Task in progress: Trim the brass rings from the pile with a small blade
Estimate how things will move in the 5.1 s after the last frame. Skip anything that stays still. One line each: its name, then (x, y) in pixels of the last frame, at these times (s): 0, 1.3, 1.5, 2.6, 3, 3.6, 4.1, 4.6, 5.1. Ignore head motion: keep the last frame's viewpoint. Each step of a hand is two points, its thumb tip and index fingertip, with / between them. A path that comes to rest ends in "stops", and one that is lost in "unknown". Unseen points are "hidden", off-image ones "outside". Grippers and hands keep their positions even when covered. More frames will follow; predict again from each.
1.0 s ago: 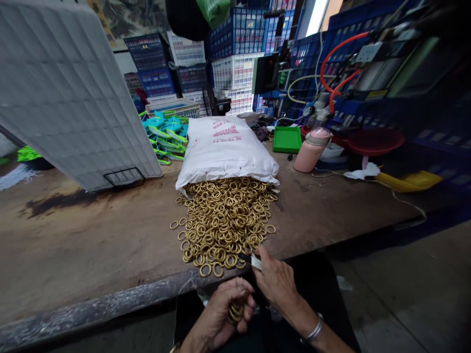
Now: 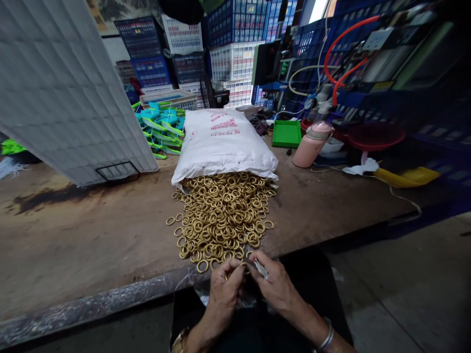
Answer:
small blade with white handle: (260, 268) (268, 266) (260, 262) (264, 282) (261, 273) (256, 285) (256, 283) (263, 286) (268, 283)
brass ring: (244, 265) (256, 290) hidden hidden hidden hidden hidden hidden hidden
brass ring: hidden (252, 257) (252, 257) (247, 277) (249, 283) (251, 277) (250, 278) (246, 291) (260, 308)
left hand: (245, 265)/(245, 275) (255, 288)/(257, 300) (248, 279)/(252, 294) (244, 272)/(245, 278) (250, 282)/(249, 289) (250, 280)/(250, 290) (251, 283)/(248, 293) (254, 287)/(251, 299) (262, 308)/(257, 319)
right hand: (250, 267)/(250, 271) (277, 275)/(267, 270) (267, 266)/(261, 258) (252, 277)/(256, 283) (250, 270)/(255, 281) (264, 290)/(254, 287) (266, 290)/(256, 285) (271, 292)/(260, 288) (275, 295)/(265, 291)

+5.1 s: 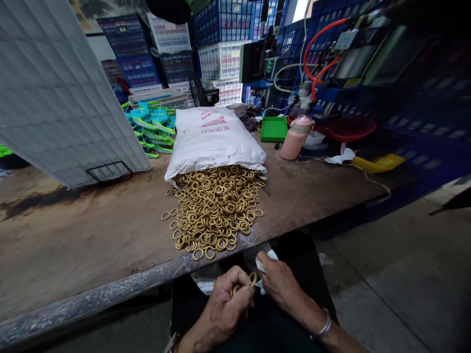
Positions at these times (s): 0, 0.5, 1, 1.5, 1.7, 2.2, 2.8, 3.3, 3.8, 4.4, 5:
small blade with white handle: (260, 264) (239, 239) (242, 232) (245, 236) (246, 235) (242, 236) (242, 246) (255, 236) (239, 241) (247, 234) (249, 229)
brass ring: hidden hidden (235, 244) (234, 236) (233, 237) (231, 241) (231, 243) (238, 257) hidden hidden hidden
left hand: (252, 280)/(248, 291) (236, 265)/(235, 267) (242, 266)/(243, 278) (231, 230)/(232, 237) (232, 234)/(231, 245) (231, 239)/(233, 251) (233, 240)/(233, 248) (236, 253)/(236, 265) (218, 247)/(220, 241) (233, 247)/(233, 242) (237, 241)/(239, 246)
right hand: (266, 274)/(257, 271) (242, 242)/(241, 240) (245, 234)/(242, 232) (240, 235)/(238, 237) (235, 232)/(238, 240) (233, 234)/(237, 245) (247, 249)/(240, 250) (258, 242)/(252, 239) (244, 242)/(242, 240) (246, 236)/(245, 240) (239, 231)/(243, 246)

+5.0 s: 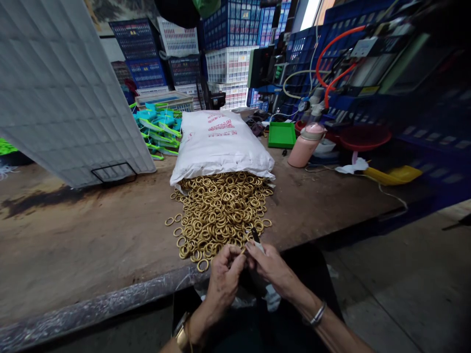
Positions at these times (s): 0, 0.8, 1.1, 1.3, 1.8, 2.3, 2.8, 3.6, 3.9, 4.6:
small blade with white handle: (258, 241) (256, 247) (256, 254) (250, 258) (271, 233) (269, 218) (255, 251) (253, 245) (246, 259) (268, 228)
brass ring: (244, 252) (242, 257) (242, 255) (240, 257) (254, 269) (238, 289) hidden hidden hidden hidden
brass ring: hidden hidden hidden hidden (266, 223) (256, 236) (243, 250) (239, 256) (236, 257) (246, 271)
left hand: (245, 255)/(247, 261) (244, 255)/(245, 268) (246, 254)/(244, 265) (246, 256)/(244, 264) (252, 269)/(253, 283) (247, 264)/(250, 264) (242, 252)/(244, 254) (236, 254)/(239, 267) (237, 252)/(236, 264) (244, 261)/(249, 272)
right hand: (247, 244)/(251, 260) (244, 245)/(249, 256) (254, 255)/(251, 258) (258, 264)/(250, 263) (275, 239)/(270, 237) (271, 222)/(271, 221) (248, 249)/(249, 250) (243, 244)/(245, 256) (252, 261)/(246, 264) (267, 230)/(268, 234)

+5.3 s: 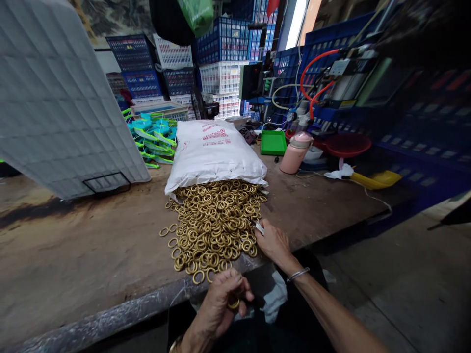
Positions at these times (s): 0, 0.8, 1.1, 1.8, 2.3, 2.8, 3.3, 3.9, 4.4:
small blade with white handle: (258, 227) (254, 244) (254, 248) (252, 256) (240, 267) (244, 269) (265, 234) (266, 231) (247, 251)
handful of brass rings: (233, 303) hidden hidden hidden hidden hidden (225, 301) (231, 292) hidden
brass ring: hidden (244, 256) (238, 264) (236, 266) (231, 267) (233, 269) hidden hidden hidden
brass ring: hidden hidden hidden hidden hidden hidden hidden (260, 236) (236, 264)
left hand: (241, 275)/(241, 285) (238, 267)/(240, 259) (239, 269)/(241, 270) (232, 266)/(235, 275) (231, 265)/(230, 274) (234, 271)/(231, 282) (231, 267)/(234, 275) (238, 265)/(239, 270) (236, 263)/(241, 263)
right hand: (259, 228)/(259, 229) (244, 249)/(246, 252) unknown

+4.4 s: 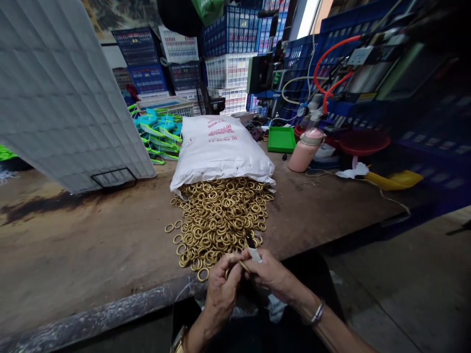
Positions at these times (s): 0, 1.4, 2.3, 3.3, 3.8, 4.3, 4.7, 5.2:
small blade with white handle: (253, 251) (248, 267) (248, 273) (265, 231) (260, 246) (254, 248) stops
brass ring: hidden hidden hidden hidden (248, 256) (241, 262) (238, 261) (237, 266)
left hand: (242, 263)/(247, 263) (242, 266)/(238, 278) (242, 271)/(239, 279) (238, 268)/(241, 275) (237, 257)/(239, 251) (237, 263)/(242, 266) (242, 266)/(245, 271) (235, 264)/(238, 276)
right hand: (242, 263)/(243, 265) (257, 275)/(247, 271) (259, 277)/(248, 274) (267, 234)/(266, 234) (249, 254)/(253, 259) (242, 258)/(242, 263) (240, 254)/(245, 266) (241, 252)/(242, 265)

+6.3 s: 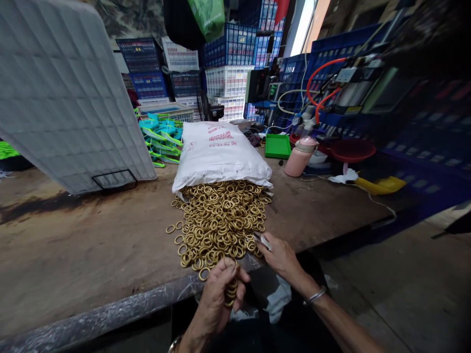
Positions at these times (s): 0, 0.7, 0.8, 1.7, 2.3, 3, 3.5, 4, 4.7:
small blade with white handle: (263, 240) (259, 238) (261, 240) (255, 245) (251, 249) (244, 261) (262, 252) (268, 250) (261, 246)
handful of brass rings: (232, 288) (230, 288) (232, 288) hidden hidden hidden (230, 282) (234, 285) (233, 276)
brass ring: hidden hidden (256, 252) (241, 260) (239, 261) (237, 261) hidden hidden hidden
brass ring: hidden hidden hidden hidden hidden hidden hidden (252, 247) (244, 262)
left hand: (236, 263)/(236, 271) (234, 261)/(237, 272) (235, 259)/(237, 268) (241, 264)/(244, 273) (237, 260)/(243, 270) (243, 259)/(243, 271) (234, 257)/(236, 266) (237, 259)/(240, 271) (244, 268)/(250, 263)

